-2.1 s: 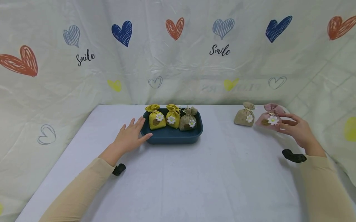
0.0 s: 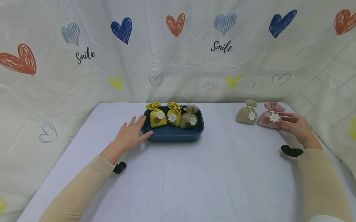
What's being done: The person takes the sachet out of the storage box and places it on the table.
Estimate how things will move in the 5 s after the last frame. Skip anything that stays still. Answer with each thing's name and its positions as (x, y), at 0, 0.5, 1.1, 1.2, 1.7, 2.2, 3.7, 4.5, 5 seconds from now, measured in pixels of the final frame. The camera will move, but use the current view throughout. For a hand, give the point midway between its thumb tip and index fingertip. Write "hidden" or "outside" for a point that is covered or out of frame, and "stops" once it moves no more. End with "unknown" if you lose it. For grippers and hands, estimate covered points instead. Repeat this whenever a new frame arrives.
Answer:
right hand: (283, 118) (284, 119) (289, 120) (291, 119) (292, 117) (280, 114) (235, 117) (213, 118) (205, 116)

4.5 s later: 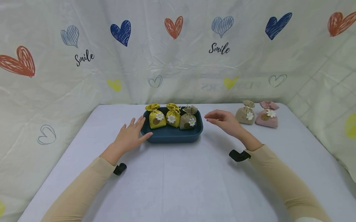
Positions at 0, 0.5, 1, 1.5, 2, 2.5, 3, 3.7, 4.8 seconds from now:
brown burlap sachet with white flower: (188, 119) (188, 119) (188, 119) (187, 119) (187, 119) (187, 120) (181, 123) stops
right hand: (211, 119) (204, 116) (198, 116) (196, 117) (194, 117) (193, 119) (188, 122) stops

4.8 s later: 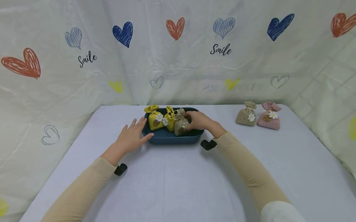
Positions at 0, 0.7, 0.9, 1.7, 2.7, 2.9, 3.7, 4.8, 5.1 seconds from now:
brown burlap sachet with white flower: (181, 124) (182, 121) (183, 120) (187, 117) (195, 116) (197, 117) (209, 116) (231, 119) (237, 117)
right hand: (188, 123) (189, 120) (190, 119) (195, 116) (205, 116) (206, 116) (220, 115) (242, 119) (248, 119)

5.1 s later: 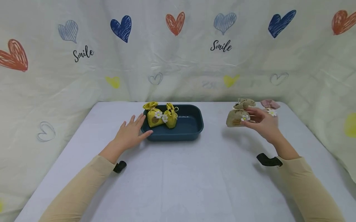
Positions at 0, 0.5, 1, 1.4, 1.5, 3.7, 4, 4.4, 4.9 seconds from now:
brown burlap sachet with white flower: (237, 115) (250, 114) (263, 116) (269, 116) (270, 116) (292, 120) stops
right hand: (248, 116) (263, 116) (275, 119) (282, 119) (283, 119) (302, 119) stops

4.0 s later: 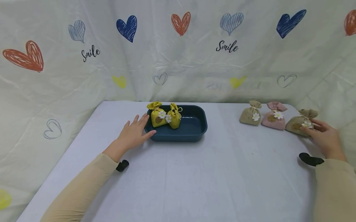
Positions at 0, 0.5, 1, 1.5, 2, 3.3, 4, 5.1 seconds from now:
right hand: (312, 121) (314, 123) (314, 123) (318, 121) (318, 114) (264, 106) (232, 113) (200, 116)

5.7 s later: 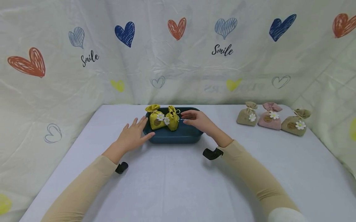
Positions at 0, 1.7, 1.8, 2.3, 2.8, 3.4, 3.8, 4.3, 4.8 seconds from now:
yellow sachet with white flower: (172, 120) (172, 120) (172, 120) (172, 120) (172, 118) (174, 116) (176, 117) (179, 118) (182, 120)
right hand: (187, 118) (177, 118) (177, 118) (177, 118) (177, 117) (179, 114) (181, 115) (184, 116) (188, 118)

